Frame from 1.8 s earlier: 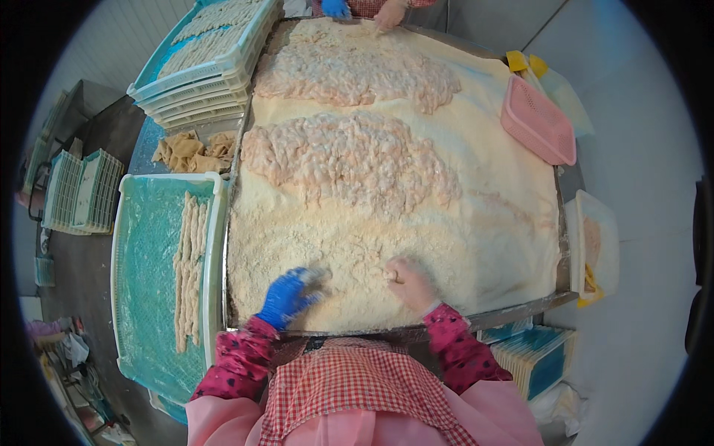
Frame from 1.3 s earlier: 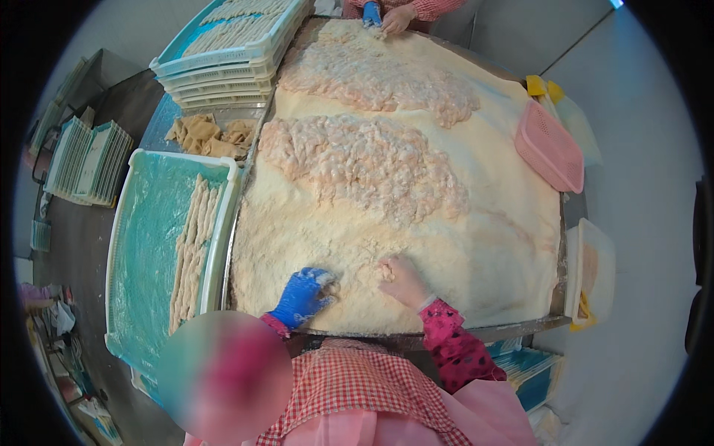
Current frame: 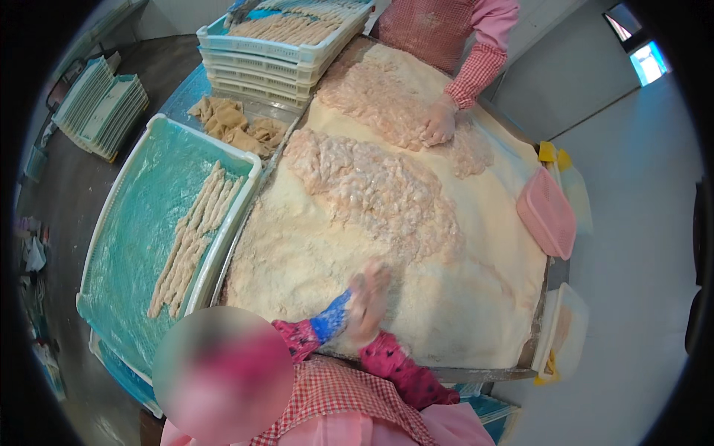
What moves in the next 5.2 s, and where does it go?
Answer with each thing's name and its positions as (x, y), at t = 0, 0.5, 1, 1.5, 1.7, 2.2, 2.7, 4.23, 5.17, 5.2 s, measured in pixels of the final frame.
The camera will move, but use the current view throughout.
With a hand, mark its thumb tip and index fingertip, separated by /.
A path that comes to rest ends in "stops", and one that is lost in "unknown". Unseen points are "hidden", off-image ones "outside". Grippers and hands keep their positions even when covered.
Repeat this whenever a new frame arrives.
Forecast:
flour-coated meat strip: (357, 292) (361, 293) (271, 280) (293, 283) (283, 279) (332, 273) (354, 288) (147, 307) (161, 349) (161, 349)
left hand: (355, 288)/(369, 281) (359, 289)/(362, 271) (269, 256)/(278, 269) (282, 251)/(308, 255) (270, 249)/(306, 248) (325, 258)/(335, 236) (356, 312)/(368, 249) (127, 299)/(149, 275) (299, 295)/(294, 261) (318, 291)/(316, 260)
right hand: (354, 297)/(351, 266) (361, 288)/(361, 258) (364, 297)/(358, 292) (361, 294)/(355, 288) (316, 322)/(310, 311) (341, 298)/(339, 268) (349, 324)/(367, 260) (330, 178)/(332, 170) (374, 301)/(387, 281) (371, 301)/(386, 284)

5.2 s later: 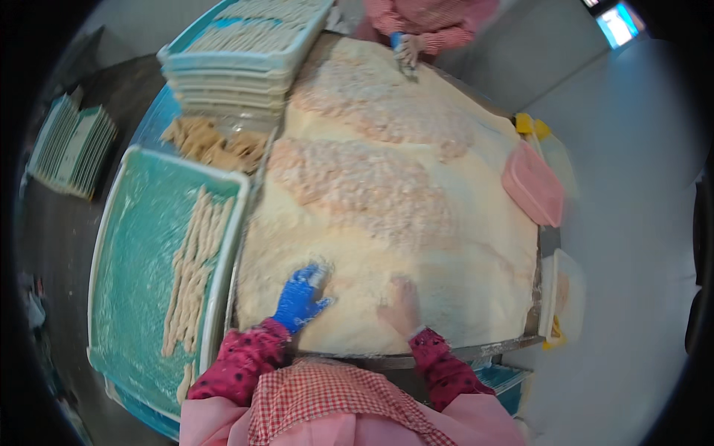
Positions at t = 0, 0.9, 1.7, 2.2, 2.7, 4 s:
flour-coated meat strip: hidden (383, 264) (357, 289) (362, 292) (319, 294) (318, 299)
left hand: (330, 299)/(324, 268) (350, 281)/(346, 270) (339, 277)/(358, 274) (340, 288)/(346, 266) (307, 264)/(324, 275) (294, 282)/(311, 270)
right hand: (381, 300)/(394, 281) (398, 290)/(395, 278) (379, 285)/(377, 273) (352, 292)/(351, 262) (360, 295)/(363, 272) (351, 275)/(363, 247)

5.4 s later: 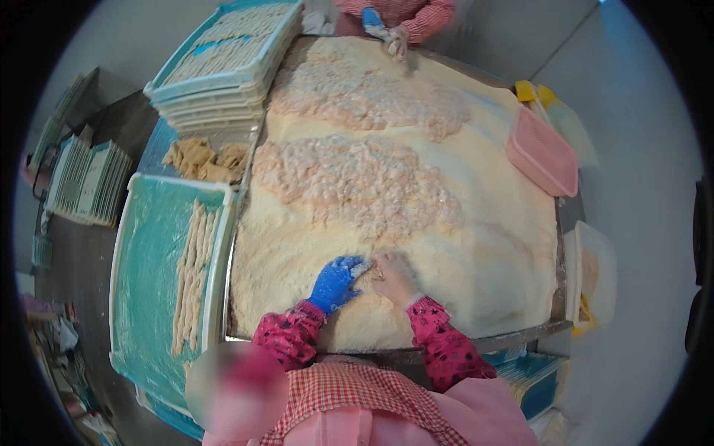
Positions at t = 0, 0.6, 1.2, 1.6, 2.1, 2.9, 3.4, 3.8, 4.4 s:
flour-coated meat strip: (369, 265) (393, 264) (344, 273) (330, 276) (336, 291) (285, 290) (257, 288) (240, 297) (283, 295)
left hand: (364, 293)/(364, 264) (333, 290)/(334, 272) (316, 268)/(328, 256) (316, 266)/(334, 255) (332, 285)/(337, 271) (338, 278)/(332, 260) (246, 272)/(259, 260) (225, 274)/(237, 265) (271, 274)/(288, 265)
right hand: (375, 284)/(376, 262) (387, 272)/(385, 258) (354, 285)/(353, 274) (343, 292)/(341, 278) (321, 306)/(311, 278) (404, 268)/(407, 248) (351, 292)/(347, 281) (290, 300)/(284, 299) (353, 289)/(346, 278)

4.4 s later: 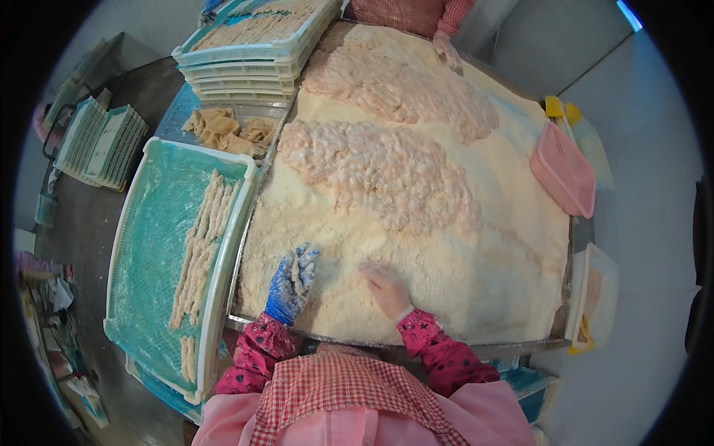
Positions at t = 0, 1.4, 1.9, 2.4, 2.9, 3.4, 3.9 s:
flour-coated meat strip: (297, 275) (352, 280) (355, 277) (193, 301) (177, 353) (178, 359) (178, 359)
flour-coated meat strip: hidden hidden hidden hidden hidden (417, 245) (442, 238)
left hand: (286, 252)/(305, 245) (361, 271)/(357, 249) (320, 256)/(355, 239) (184, 288)/(189, 268) (153, 342)/(160, 330) (355, 271)/(362, 247) (364, 281)/(369, 263)
right hand: (368, 278)/(363, 266) (393, 296)/(408, 244) (361, 315)/(370, 254) (355, 180)/(355, 167) (366, 195)/(361, 189) (405, 258)/(417, 240) (432, 250)/(434, 241)

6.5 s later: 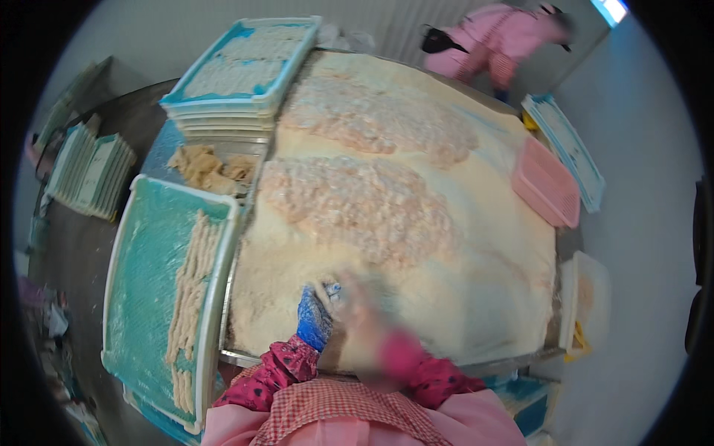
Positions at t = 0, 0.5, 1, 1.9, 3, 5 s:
flour-coated meat strip: (325, 297) (197, 237) (191, 233) stops
flour-coated meat strip: hidden hidden (386, 296) (369, 295) (209, 283) (175, 290)
left hand: (310, 291)/(319, 276) (182, 226)/(182, 218) (369, 297)/(368, 276) (354, 315)/(354, 294) (184, 280)/(193, 263) (247, 268)/(266, 257)
right hand: (350, 301)/(359, 268) (419, 273)/(419, 263) (396, 300)/(403, 287) (387, 314)/(396, 293) (374, 260)/(371, 250) (384, 251)/(377, 246)

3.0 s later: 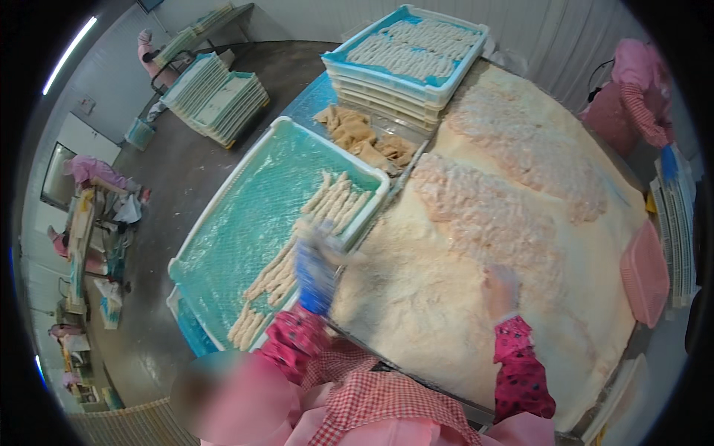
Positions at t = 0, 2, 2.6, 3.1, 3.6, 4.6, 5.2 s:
flour-coated meat strip: (329, 248) (290, 242) (290, 242) (290, 242) (290, 242) (290, 242) hidden
flour-coated meat strip: hidden (384, 259) (287, 254) (263, 264) (263, 264) (263, 264) hidden
flour-coated meat strip: hidden hidden hidden (465, 307) (433, 290) (454, 323) (404, 298)
left hand: (305, 236)/(317, 223) (371, 246)/(392, 242) (288, 229)/(290, 215) (439, 313)/(451, 300) (433, 283)/(440, 278) (435, 323)/(446, 302) (387, 274)/(406, 274)
right hand: (485, 281)/(486, 271) (498, 277)/(493, 269) (476, 309)/(475, 301) (485, 332)/(494, 315) (490, 327)/(492, 314) (439, 324)/(446, 298) (499, 277)/(507, 270)

